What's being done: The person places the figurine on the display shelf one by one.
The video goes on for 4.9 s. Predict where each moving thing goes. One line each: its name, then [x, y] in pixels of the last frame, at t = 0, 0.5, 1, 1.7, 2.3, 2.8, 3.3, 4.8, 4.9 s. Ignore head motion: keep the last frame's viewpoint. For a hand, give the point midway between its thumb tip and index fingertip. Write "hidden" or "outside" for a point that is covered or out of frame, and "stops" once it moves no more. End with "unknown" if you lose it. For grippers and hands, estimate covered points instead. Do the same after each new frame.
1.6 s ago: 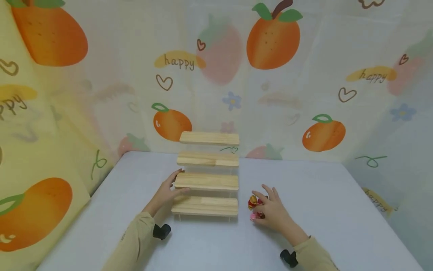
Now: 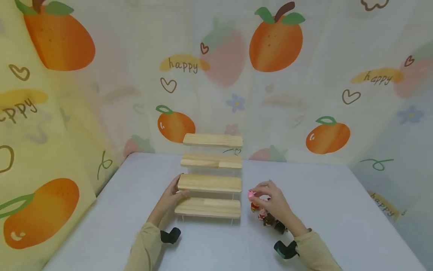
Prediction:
small pink pig figurine: [251, 194] [247, 182] [240, 169] [224, 143] [204, 137] [195, 136] stops
right hand: [245, 196] [242, 183] [234, 168] [219, 141] [199, 137] [189, 135] [187, 135] [200, 141] [202, 142]

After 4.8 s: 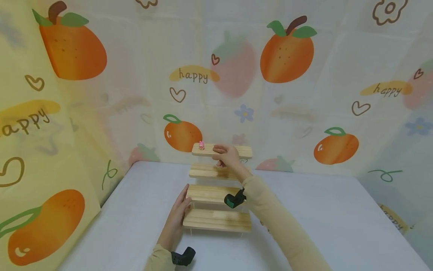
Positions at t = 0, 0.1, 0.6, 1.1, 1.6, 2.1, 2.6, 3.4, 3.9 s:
right hand: [209, 150] [210, 152] [235, 159] [271, 177] [282, 204] [276, 220] [274, 226] [274, 233] [274, 231]

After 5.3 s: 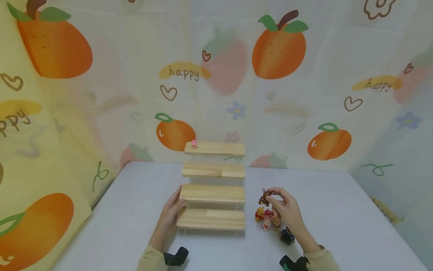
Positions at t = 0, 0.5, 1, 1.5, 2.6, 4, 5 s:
brown kangaroo figurine: [265, 198] [258, 183] [254, 170] [242, 165] [209, 144] stops
right hand: [262, 193] [258, 177] [253, 164] [242, 159] [206, 139] [219, 125] [263, 151]

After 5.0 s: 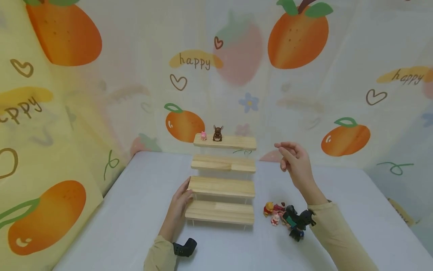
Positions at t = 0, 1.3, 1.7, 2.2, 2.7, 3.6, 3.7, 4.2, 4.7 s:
pink Piglet figurine: [275, 220] [275, 220] [275, 218] [275, 219] [276, 215] [277, 198] [278, 195] [274, 178] [268, 165]
right hand: [275, 146] [271, 215] [270, 216] [269, 218] [269, 214] [274, 198] [274, 195] [270, 177] [264, 162]

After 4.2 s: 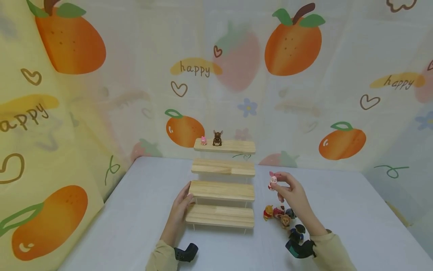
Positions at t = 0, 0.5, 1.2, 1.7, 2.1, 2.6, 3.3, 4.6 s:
pink Piglet figurine: [273, 181] [267, 168] [253, 149] [239, 142] [234, 140] stops
right hand: [269, 180] [263, 165] [247, 147] [234, 140] [228, 139] [227, 136] [232, 137] [271, 164]

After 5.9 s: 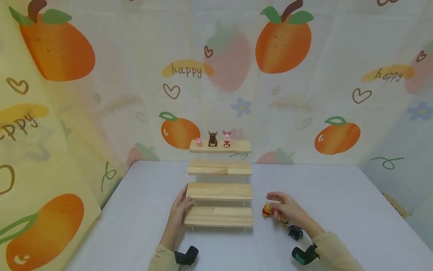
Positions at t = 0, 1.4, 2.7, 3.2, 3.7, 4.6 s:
yellow Winnie the Pooh figurine: [267, 211] [267, 206] [264, 159] [250, 145] [247, 142] [243, 140]
right hand: [264, 198] [261, 201] [260, 153] [246, 140] [243, 137] [245, 134]

